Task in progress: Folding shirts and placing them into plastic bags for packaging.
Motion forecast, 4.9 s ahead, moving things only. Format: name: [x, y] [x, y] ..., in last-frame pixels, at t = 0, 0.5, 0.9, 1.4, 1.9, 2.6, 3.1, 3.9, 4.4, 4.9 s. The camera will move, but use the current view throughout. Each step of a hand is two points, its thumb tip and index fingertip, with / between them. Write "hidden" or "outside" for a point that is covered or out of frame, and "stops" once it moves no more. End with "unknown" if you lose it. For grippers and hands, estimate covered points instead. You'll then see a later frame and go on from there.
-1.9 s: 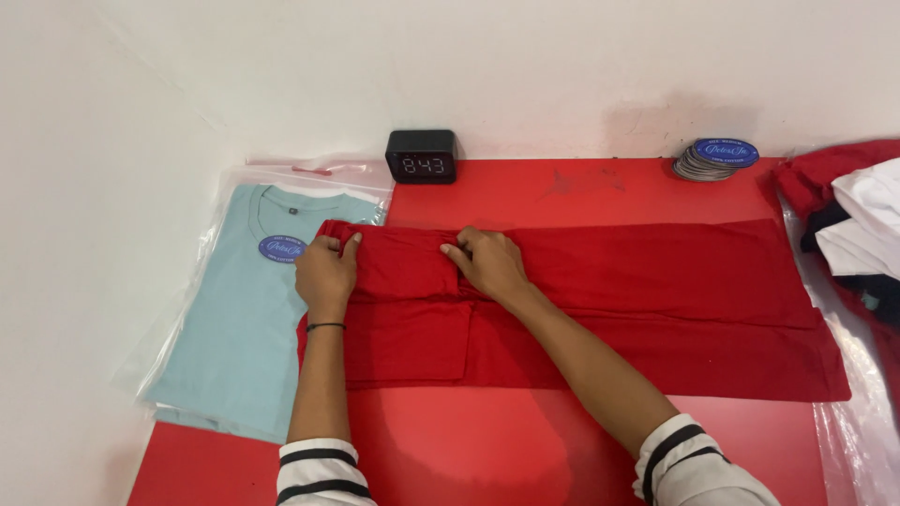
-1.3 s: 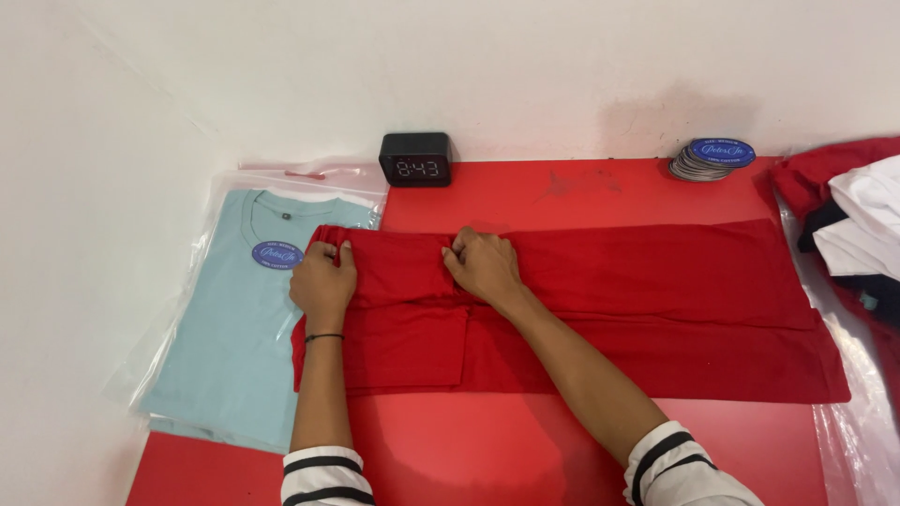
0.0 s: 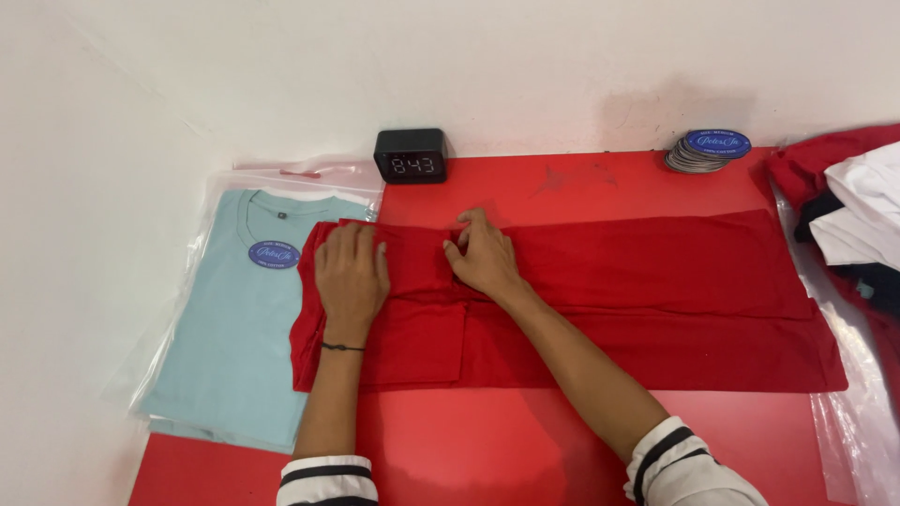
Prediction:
left hand: [381, 247]/[370, 230] [389, 263]/[376, 234] [389, 263]/[376, 235] [391, 264]/[377, 232] [390, 264]/[376, 232] [390, 263]/[361, 233] [392, 263]/[363, 232] [388, 263]/[362, 229] [577, 232]/[578, 207] [744, 260]/[799, 252]
right hand: [449, 246]/[460, 221] [445, 303]/[441, 259] [609, 281]/[614, 234] [685, 255]/[718, 208] [700, 265]/[727, 220] [658, 288]/[672, 241] [692, 274]/[716, 229] [766, 277]/[780, 238] [802, 346]/[837, 363] [797, 357]/[814, 350]

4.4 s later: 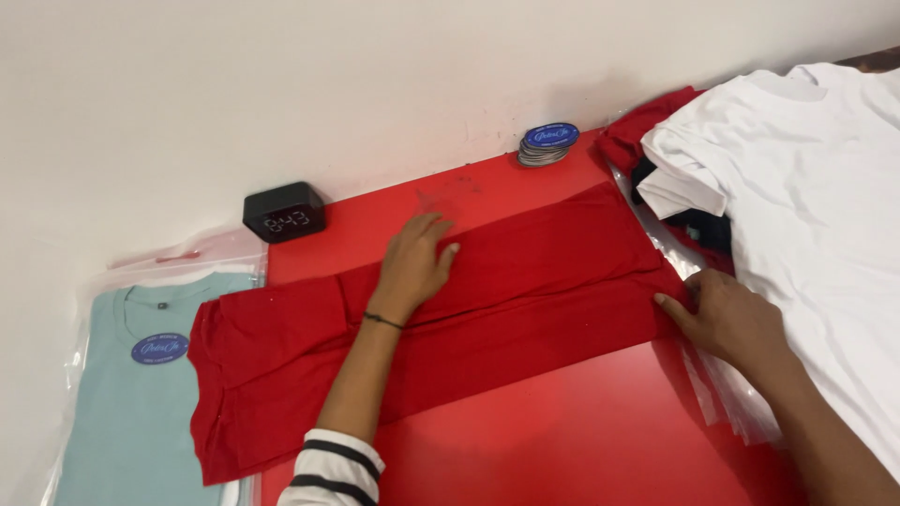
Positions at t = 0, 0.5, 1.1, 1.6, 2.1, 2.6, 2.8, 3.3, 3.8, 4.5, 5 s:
red T-shirt: [457, 320] [448, 321] [444, 322] [462, 325] [392, 330] [359, 327] [348, 331] [358, 339] [379, 342] [444, 350] [454, 368]
left hand: [452, 246]/[448, 222] [602, 232]/[642, 214] [600, 226]/[617, 221] [574, 222]/[590, 213] [420, 240]/[442, 226] [244, 313]/[270, 292] [207, 338]/[238, 312] [191, 354]/[209, 345] [329, 314]/[320, 290] [395, 280]/[364, 253] [418, 268]/[399, 240]
right hand: [660, 297]/[693, 304] [661, 308]/[675, 297] [654, 292]/[655, 279] [608, 297]/[611, 283] [474, 327]/[473, 305] [312, 393]/[304, 366] [276, 411]/[268, 381] [266, 446]/[232, 406] [415, 353]/[410, 300] [514, 315]/[517, 296] [497, 324]/[499, 308]

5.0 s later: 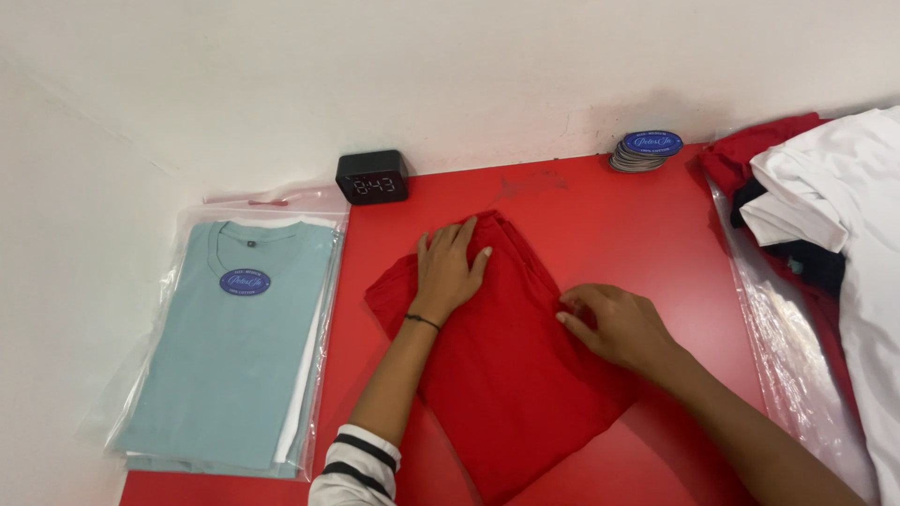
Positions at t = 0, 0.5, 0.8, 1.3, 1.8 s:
left hand: [490, 249]/[474, 219] [476, 209]/[483, 203] [511, 221]/[493, 217] [489, 212]/[491, 209] [512, 242]/[515, 233]
right hand: [562, 317]/[565, 303] [553, 284]/[559, 283] [549, 282]/[553, 269] [550, 277]/[557, 275] [550, 278]/[544, 259]

